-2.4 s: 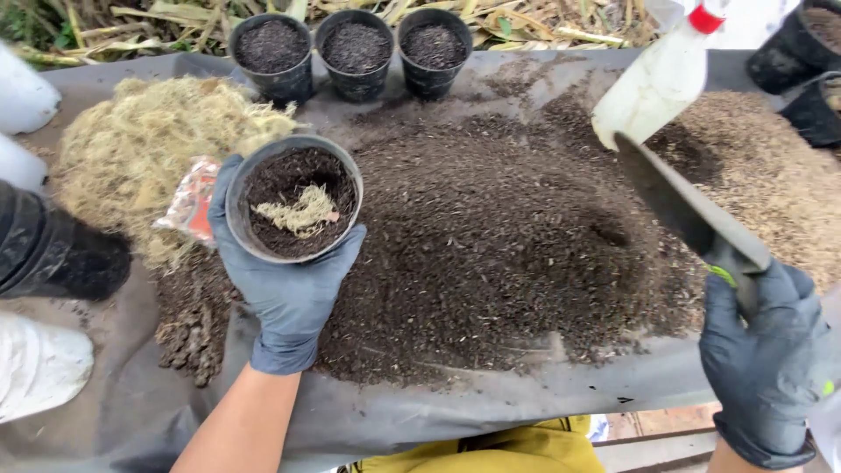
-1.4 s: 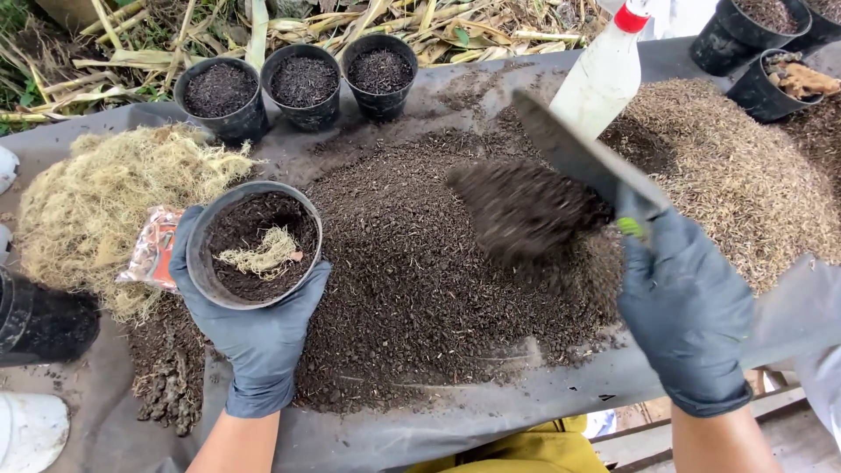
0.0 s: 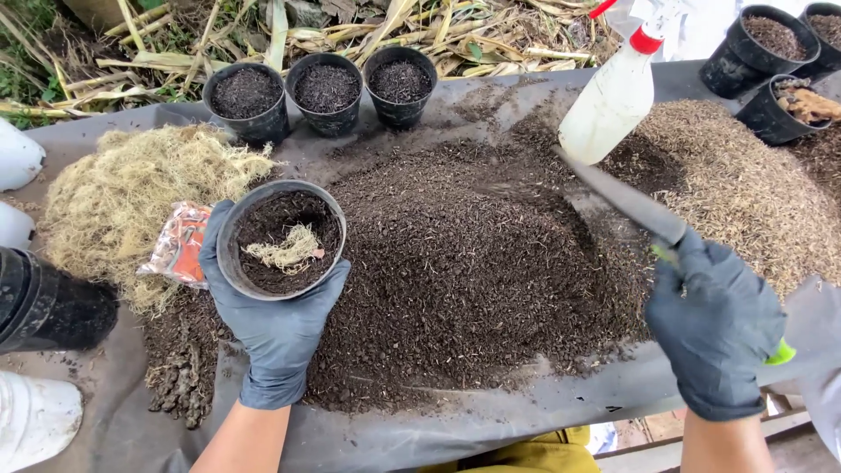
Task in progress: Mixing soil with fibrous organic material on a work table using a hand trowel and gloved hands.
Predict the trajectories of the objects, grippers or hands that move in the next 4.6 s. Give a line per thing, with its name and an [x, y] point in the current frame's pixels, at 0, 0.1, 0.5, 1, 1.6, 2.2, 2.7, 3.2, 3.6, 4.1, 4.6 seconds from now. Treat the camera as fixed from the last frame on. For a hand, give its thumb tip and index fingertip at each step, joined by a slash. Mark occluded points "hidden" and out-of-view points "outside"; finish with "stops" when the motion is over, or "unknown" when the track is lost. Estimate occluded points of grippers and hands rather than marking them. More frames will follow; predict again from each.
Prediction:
small black plastic pot with soil: [281, 240] [278, 239] [282, 239] [289, 241] [291, 242] [277, 239] [240, 237] [235, 240] [250, 239] [264, 239] [271, 240]
metal hand trowel with grey and green handle: [670, 236] [678, 220] [658, 219] [659, 214] [602, 184] [578, 181] [499, 196] [430, 271] [564, 262] [631, 260] [537, 296]
left hand: [339, 269]/[220, 217] [337, 270]/[216, 217] [338, 272]/[217, 215] [346, 270]/[230, 212] [349, 272]/[232, 216] [337, 265]/[214, 212] [308, 260]/[169, 223] [229, 263]/[175, 213] [315, 264]/[180, 226] [319, 277]/[198, 221] [331, 271]/[204, 218]
right hand: [678, 244]/[697, 265] [685, 234]/[706, 246] [665, 215]/[681, 253] [672, 215]/[680, 251] [613, 224]/[602, 212] [587, 205]/[589, 189] [503, 204]/[518, 199] [426, 259]/[474, 256] [606, 270]/[564, 224] [681, 286]/[624, 230] [524, 280]/[573, 335]

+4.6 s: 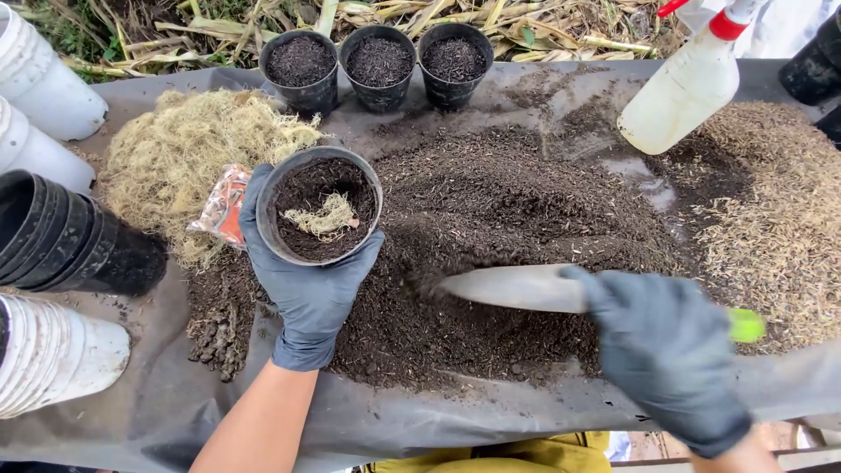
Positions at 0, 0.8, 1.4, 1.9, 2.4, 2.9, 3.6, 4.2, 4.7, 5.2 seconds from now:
small black plastic pot with soil: [319, 206] [318, 208] [310, 206] [298, 205] [270, 207] [144, 204] [335, 207] [340, 209] [319, 208] [312, 206]
metal hand trowel with grey and green handle: [578, 292] [606, 396] [556, 370] [604, 286] [481, 330] [475, 327] [643, 279] [675, 255] [531, 201] [570, 235]
left hand: [374, 243]/[259, 178] [371, 240]/[257, 184] [364, 245]/[250, 182] [356, 241]/[234, 186] [338, 231]/[194, 187] [234, 193]/[70, 205] [388, 237]/[285, 177] [391, 235]/[293, 183] [374, 236]/[262, 178] [366, 236]/[254, 181]
right hand: [567, 273]/[613, 335] [614, 385]/[606, 361] [583, 381]/[551, 339] [594, 297]/[611, 258] [499, 319]/[484, 299] [484, 365]/[481, 299] [634, 306]/[644, 251] [668, 261]/[681, 236] [563, 200]/[528, 156] [576, 244]/[562, 195]

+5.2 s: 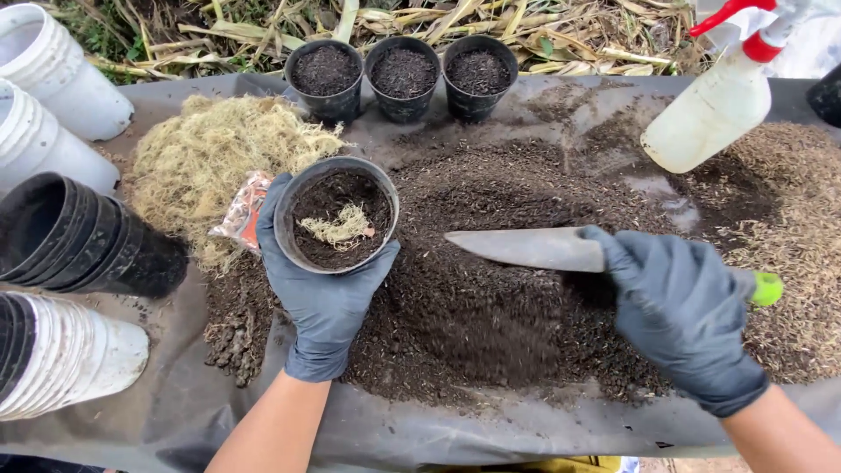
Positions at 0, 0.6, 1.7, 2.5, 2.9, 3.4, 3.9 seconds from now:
small black plastic pot with soil: [336, 215] [339, 215] [337, 213] [395, 226] [405, 229] stops
metal hand trowel with grey and green handle: [594, 252] [689, 252] [567, 166] [664, 202] [606, 212] [620, 213] [663, 189]
left hand: [389, 247]/[280, 189] [308, 232]/[285, 188] [391, 250]/[282, 187] [435, 262]/[360, 191] [442, 271]/[374, 190] stops
right hand: [600, 262]/[588, 212] [714, 267]/[689, 236] [577, 173]/[595, 180] [701, 211]/[704, 230] [604, 210]/[597, 201] [630, 216]/[623, 194] [687, 202]/[687, 173]

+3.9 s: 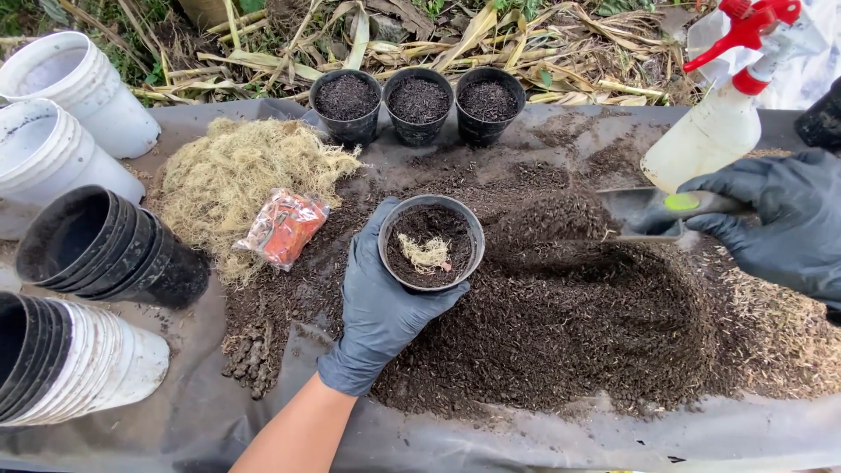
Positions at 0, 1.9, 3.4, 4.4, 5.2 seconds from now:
small black plastic pot with soil: [430, 243] [437, 259] [435, 255] [439, 249] [447, 252]
metal hand trowel with grey and green handle: [664, 208] [686, 144] [607, 198] [659, 229] [537, 246]
left hand: [461, 285]/[391, 207] [466, 301]/[411, 216] [469, 290]/[410, 210] [472, 297]/[416, 220] [469, 297]/[423, 211]
right hand: [687, 220]/[685, 193] [769, 118]/[797, 127] [645, 214]/[644, 150] [658, 237]/[649, 205] [741, 94]/[736, 75]

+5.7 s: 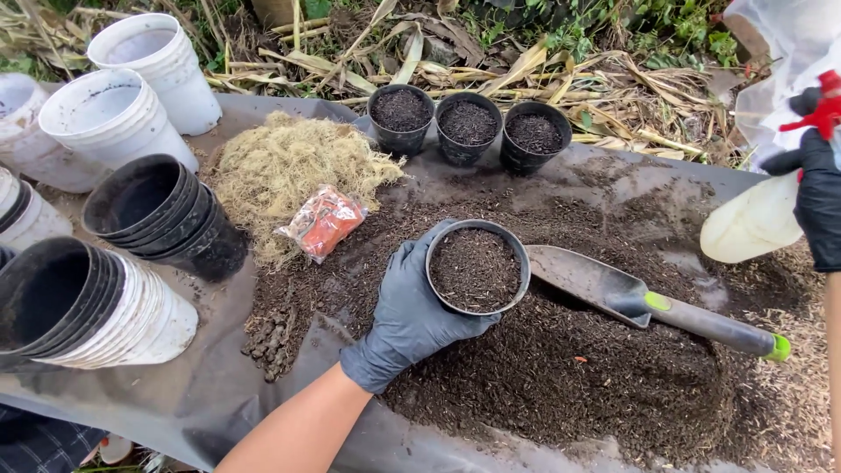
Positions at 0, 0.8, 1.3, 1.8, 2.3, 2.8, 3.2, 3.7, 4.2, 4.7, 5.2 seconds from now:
small black plastic pot with soil: [477, 268] [502, 295] [504, 296] [503, 296] [498, 289] [485, 275] [487, 276] [489, 280] stops
white spray bottle with red trigger: [769, 208] [760, 457] [699, 421] [697, 434] [663, 458] outside [643, 466] [616, 464] [655, 453] [693, 455] [712, 436]
left hand: [493, 318]/[458, 226] [511, 344]/[474, 245] [511, 346]/[477, 245] [510, 346]/[478, 245] [507, 334]/[472, 241] [500, 319]/[451, 232] [502, 318]/[452, 233] stops
right hand: [810, 131]/[769, 166] [656, 349]/[649, 354] [630, 331]/[614, 337] [636, 341]/[598, 317] [585, 349]/[566, 311] [568, 355]/[556, 327] [556, 342]/[537, 311] [544, 350]/[529, 300] [539, 384]/[524, 341] [570, 392]/[555, 350] [615, 344]/[594, 330]

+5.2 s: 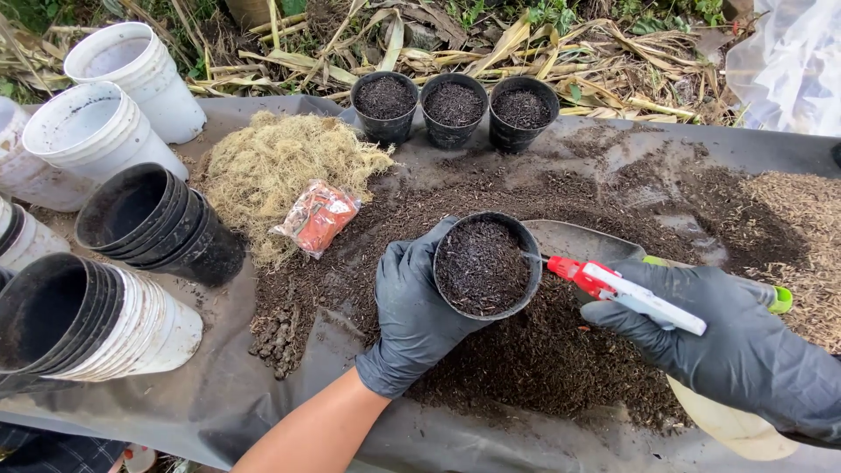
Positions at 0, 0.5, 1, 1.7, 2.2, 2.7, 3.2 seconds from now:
white spray bottle with red trigger: [710, 397] [717, 417] [712, 405] [703, 410] [713, 407] [693, 424] [701, 377]
right hand: [616, 316]/[595, 303] [579, 361]/[583, 344] [610, 334]/[592, 283] [610, 347]/[580, 291] [662, 267]/[595, 295] [564, 372]/[560, 348] [604, 301]/[586, 278]

